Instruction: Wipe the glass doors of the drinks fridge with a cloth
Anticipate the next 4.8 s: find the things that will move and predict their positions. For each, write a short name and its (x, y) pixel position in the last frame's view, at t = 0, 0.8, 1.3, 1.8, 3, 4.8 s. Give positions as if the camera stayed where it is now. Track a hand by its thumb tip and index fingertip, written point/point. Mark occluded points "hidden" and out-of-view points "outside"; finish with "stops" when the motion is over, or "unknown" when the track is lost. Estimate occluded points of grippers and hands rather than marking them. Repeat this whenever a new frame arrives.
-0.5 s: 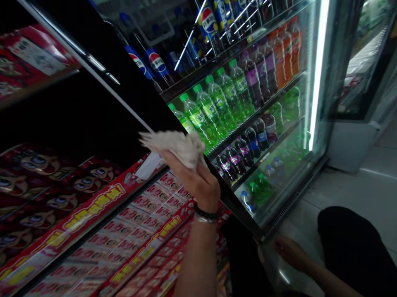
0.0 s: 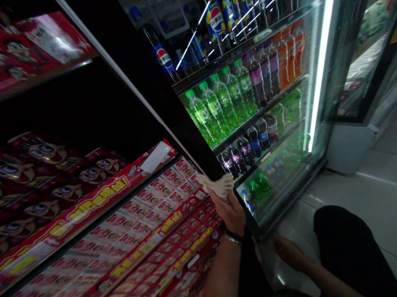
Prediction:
white spotted cloth: (217, 186) (232, 208) (262, 235) (324, 144) outside outside
left hand: (227, 189)/(206, 183) (237, 214)/(225, 206) (252, 234)/(250, 221) (161, 164)/(159, 152) (142, 101)/(139, 103) (142, 100)/(134, 107)
right hand: (272, 247)/(275, 251) (272, 247)/(280, 250) (275, 224)/(256, 229) (284, 163)/(284, 145) outside (167, 33)/outside

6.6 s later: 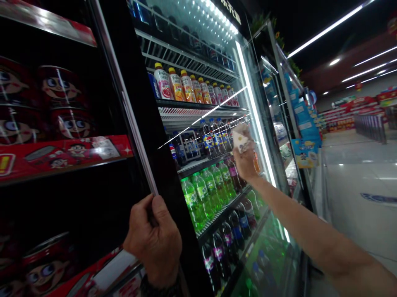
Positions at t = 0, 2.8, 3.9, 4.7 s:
white spotted cloth: (242, 138) (262, 164) (232, 202) (266, 176)
left hand: (158, 199)/(153, 195) (162, 200)/(155, 196) (163, 201)/(156, 196) (170, 206)/(156, 196)
right hand: (228, 155)/(235, 136) (251, 176)/(254, 166) (225, 224)/(230, 200) (261, 184)/(262, 177)

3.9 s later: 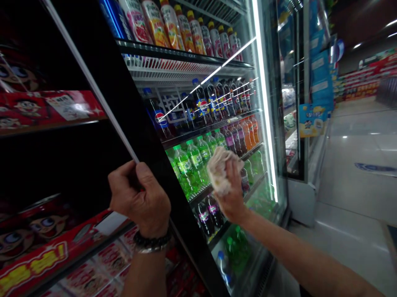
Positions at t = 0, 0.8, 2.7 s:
white spotted cloth: (222, 170) (261, 145) (266, 164)
left hand: (141, 167)/(136, 163) (150, 172)/(135, 162) (153, 172)/(137, 162)
right hand: (215, 189)/(220, 167) (255, 153)/(257, 147) (261, 170)/(266, 164)

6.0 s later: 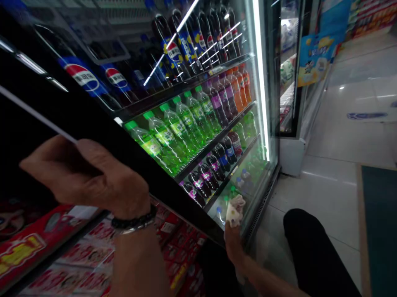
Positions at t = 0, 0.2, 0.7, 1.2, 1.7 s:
white spotted cloth: (235, 210) (188, 205) (260, 155) (178, 169) (216, 199)
right hand: (223, 223)/(222, 216) (189, 226)/(182, 208) (257, 153)/(255, 154) (177, 194)/(175, 168) (214, 214)/(208, 203)

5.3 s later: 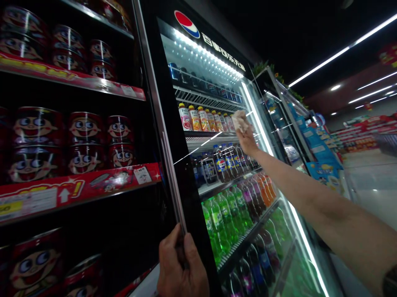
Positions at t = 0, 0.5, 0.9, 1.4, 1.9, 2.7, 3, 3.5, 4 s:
white spotted cloth: hidden hidden (155, 94) (177, 201) (178, 203) (179, 205) (200, 286) outside outside
left hand: (189, 235)/(180, 225) (187, 240)/(180, 229) (186, 240)/(182, 229) (196, 263)/(182, 247) (197, 262)/(186, 249) outside outside unknown

